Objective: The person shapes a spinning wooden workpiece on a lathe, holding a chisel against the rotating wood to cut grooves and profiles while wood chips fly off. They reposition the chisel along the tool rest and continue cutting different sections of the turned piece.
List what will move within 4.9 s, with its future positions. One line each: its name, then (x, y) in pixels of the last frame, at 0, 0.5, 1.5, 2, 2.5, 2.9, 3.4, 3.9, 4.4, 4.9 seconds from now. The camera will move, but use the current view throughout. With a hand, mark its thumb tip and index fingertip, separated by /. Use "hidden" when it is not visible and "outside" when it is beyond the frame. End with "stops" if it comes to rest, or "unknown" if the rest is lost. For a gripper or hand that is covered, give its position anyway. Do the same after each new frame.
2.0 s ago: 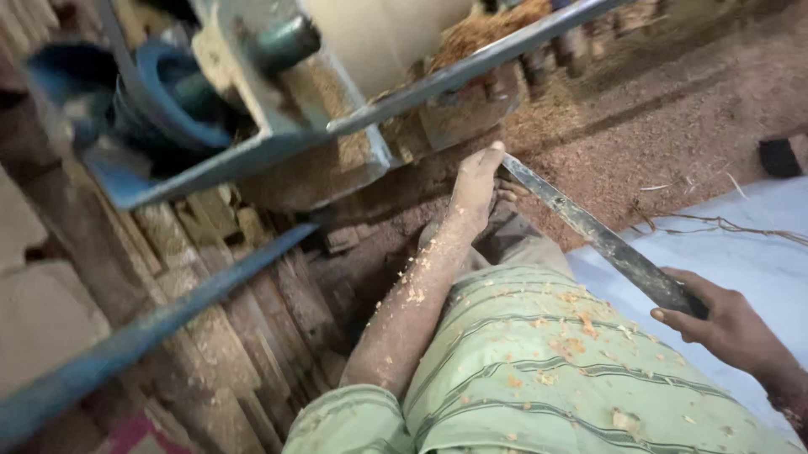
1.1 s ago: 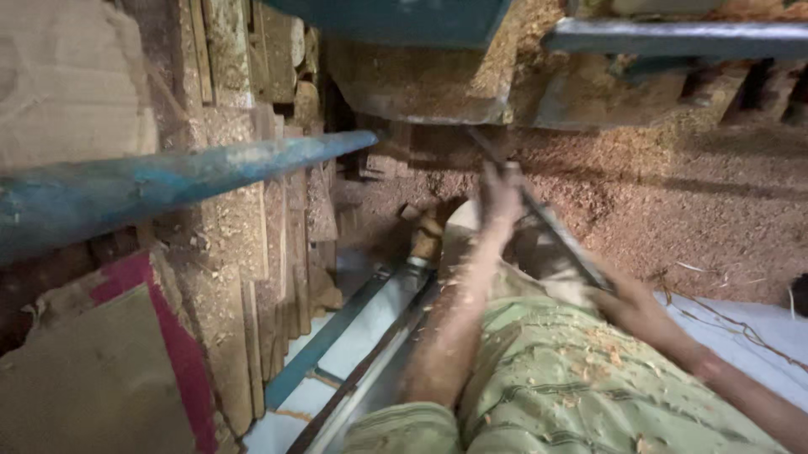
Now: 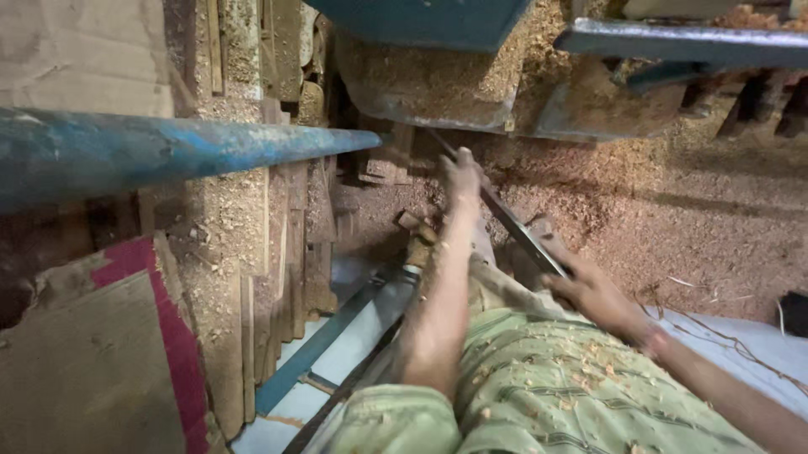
long flat steel chisel: (500, 212) (502, 218) (653, 264) (769, 228) (773, 188) (804, 184) (798, 181) (767, 188) (763, 193) (776, 194)
left hand: (466, 149)/(467, 157) (461, 148)/(438, 150) (590, 188)/(592, 189) (804, 128)/(779, 157) outside outside outside/(806, 99) outside outside outside
right hand: (549, 284)/(543, 242) (539, 270)/(533, 253) (689, 343)/(681, 303) (730, 343)/(772, 303) (702, 302)/(772, 259) (749, 305)/outside (751, 306)/outside (686, 294)/(752, 259) (666, 291)/(737, 262) (689, 306)/(758, 266)

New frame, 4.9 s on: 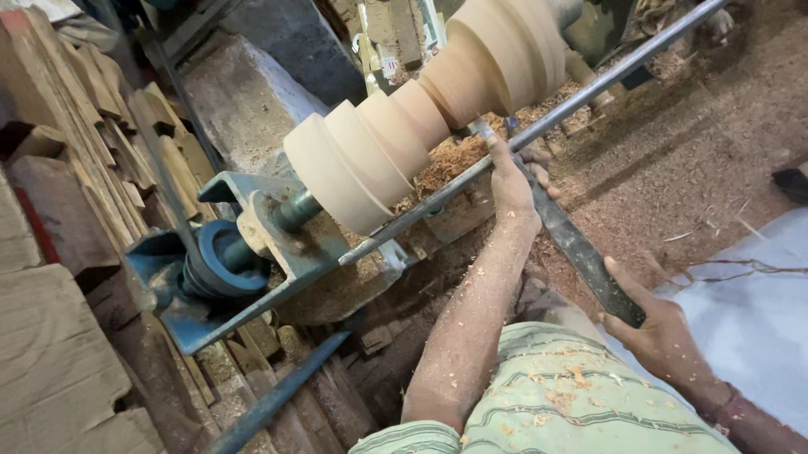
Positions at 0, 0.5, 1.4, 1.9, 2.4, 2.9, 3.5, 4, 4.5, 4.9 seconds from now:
long flat steel chisel: (558, 224) (569, 211) (553, 227) (548, 231) (553, 225) (564, 221) (573, 214) (573, 204) (560, 224) (556, 231)
left hand: (488, 140)/(538, 159) (478, 140)/(530, 144) (495, 133)/(545, 163) (500, 127)/(542, 155) (493, 126)/(539, 149) (486, 130)/(537, 148) (478, 134)/(538, 143) (469, 135)/(529, 137) (478, 137)/(533, 153) (488, 129)/(537, 153)
right hand: (600, 320)/(612, 260) (639, 295)/(634, 229) (582, 327)/(602, 268) (561, 331)/(589, 277) (579, 323)/(598, 264) (608, 315)/(619, 254) (641, 302)/(634, 234) (656, 288)/(643, 227) (613, 319)/(619, 258) (587, 327)/(605, 273)

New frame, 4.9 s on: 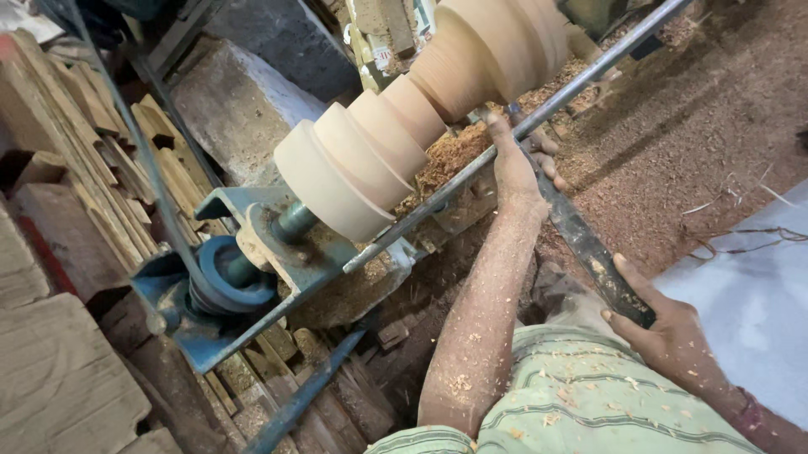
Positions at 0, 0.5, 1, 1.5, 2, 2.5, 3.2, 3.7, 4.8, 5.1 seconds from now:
long flat steel chisel: (566, 219) (561, 224) (551, 226) (547, 230) (556, 224) (568, 220) (577, 207) (584, 199) (574, 214) (566, 218)
left hand: (487, 118)/(540, 138) (492, 111)/(542, 130) (495, 105)/(541, 125) (500, 105)/(538, 117) (488, 114)/(537, 139) (487, 118)/(540, 136) (482, 123)/(535, 123) (479, 126)/(531, 123) (485, 119)/(540, 132) (494, 112)/(538, 121)
right hand: (604, 316)/(621, 258) (584, 328)/(608, 266) (563, 332)/(591, 275) (550, 331)/(584, 274) (581, 323)/(604, 266) (609, 315)/(625, 256) (637, 304)/(645, 238) (660, 291)/(657, 223) (624, 310)/(636, 249) (600, 319)/(619, 262)

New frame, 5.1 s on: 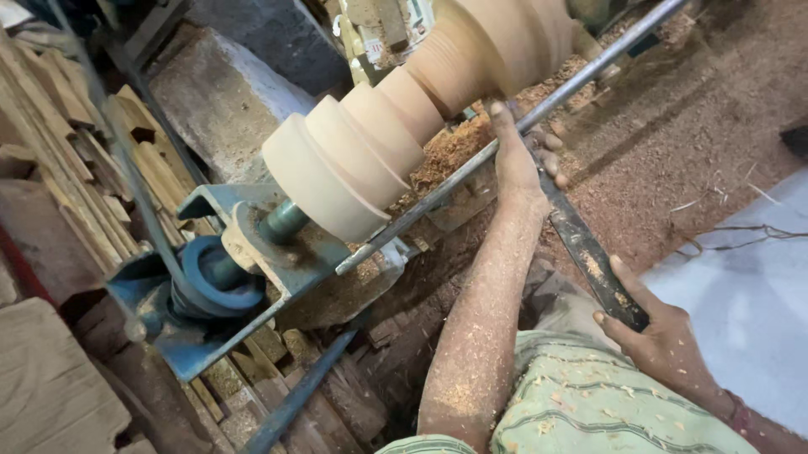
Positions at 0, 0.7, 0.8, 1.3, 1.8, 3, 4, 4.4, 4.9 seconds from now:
long flat steel chisel: (563, 217) (557, 236) (551, 236) (542, 230) (548, 227) (578, 206) (570, 213) (561, 225) (547, 227)
left hand: (491, 108)/(536, 117) (512, 145)/(559, 167) (509, 139)/(552, 165) (504, 123)/(546, 156) (500, 126)/(547, 153) (497, 124)/(548, 135) (495, 121)/(547, 135) (508, 114)/(561, 142) (501, 115)/(550, 150)
right hand: (596, 319)/(616, 261) (562, 350)/(595, 287) (554, 352)/(587, 286) (545, 344)/(578, 286) (561, 332)/(589, 275) (634, 308)/(640, 244) (611, 314)/(620, 245) (580, 331)/(608, 261) (557, 334)/(588, 273)

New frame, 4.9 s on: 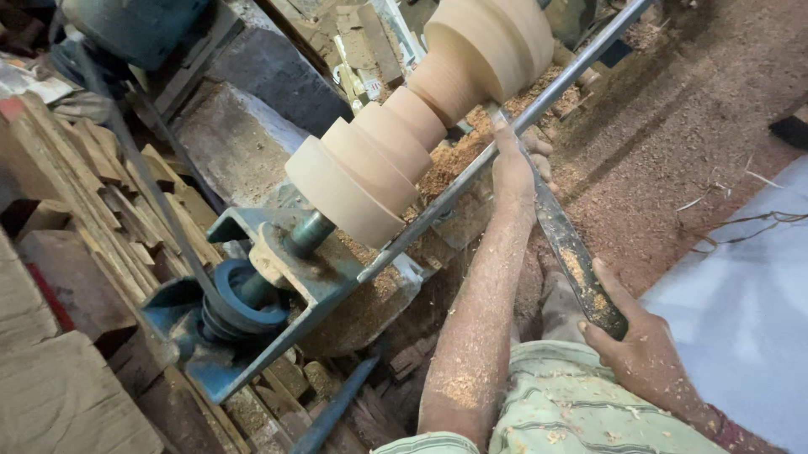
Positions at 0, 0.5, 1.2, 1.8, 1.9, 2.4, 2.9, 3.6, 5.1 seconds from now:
long flat steel chisel: (553, 221) (563, 218) (579, 198) (574, 198) (572, 203) (564, 214) (562, 206) (572, 188) (570, 190)
left hand: (495, 122)/(545, 150) (491, 127)/(543, 144) (484, 132)/(541, 138) (477, 135)/(543, 142) (480, 133)/(542, 143) (490, 123)/(543, 141) (480, 132)/(537, 148) (465, 143)/(522, 134) (465, 139)/(520, 142)
right hand: (580, 326)/(601, 262) (602, 316)/(617, 257) (649, 287)/(640, 217) (654, 289)/(643, 220) (648, 295)/(638, 227) (613, 317)/(621, 255) (626, 301)/(622, 236) (660, 262)/(637, 194) (659, 264)/(632, 199)

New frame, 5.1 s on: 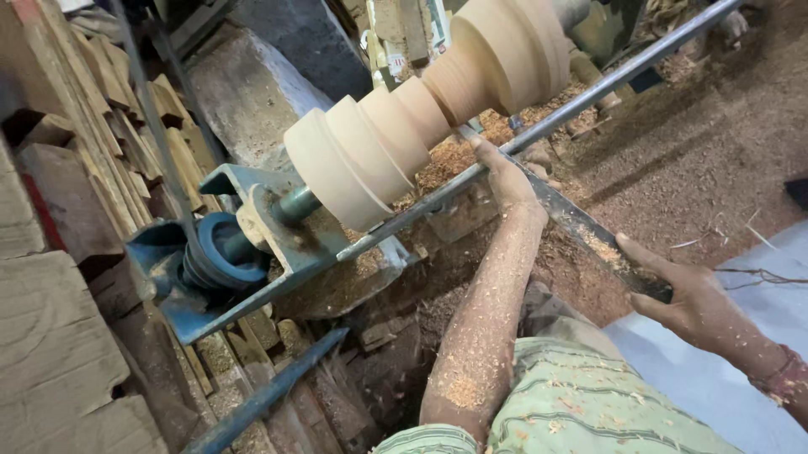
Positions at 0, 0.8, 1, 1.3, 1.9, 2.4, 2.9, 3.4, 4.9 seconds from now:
long flat steel chisel: (563, 212) (556, 227) (551, 226) (544, 230) (550, 223) (560, 210) (555, 222) (549, 228) (544, 231)
left hand: (472, 140)/(527, 154) (489, 133)/(541, 159) (491, 130)/(540, 151) (497, 125)/(542, 148) (477, 139)/(532, 154) (469, 138)/(527, 148) (473, 140)/(532, 153) (480, 138)/(529, 149) (493, 125)/(538, 145)
right hand: (631, 302)/(620, 234) (588, 325)/(604, 263) (577, 327)/(597, 267) (563, 333)/(584, 272) (597, 320)/(600, 256) (631, 301)/(622, 230) (607, 321)/(612, 256) (585, 329)/(600, 267) (562, 330)/(588, 273)

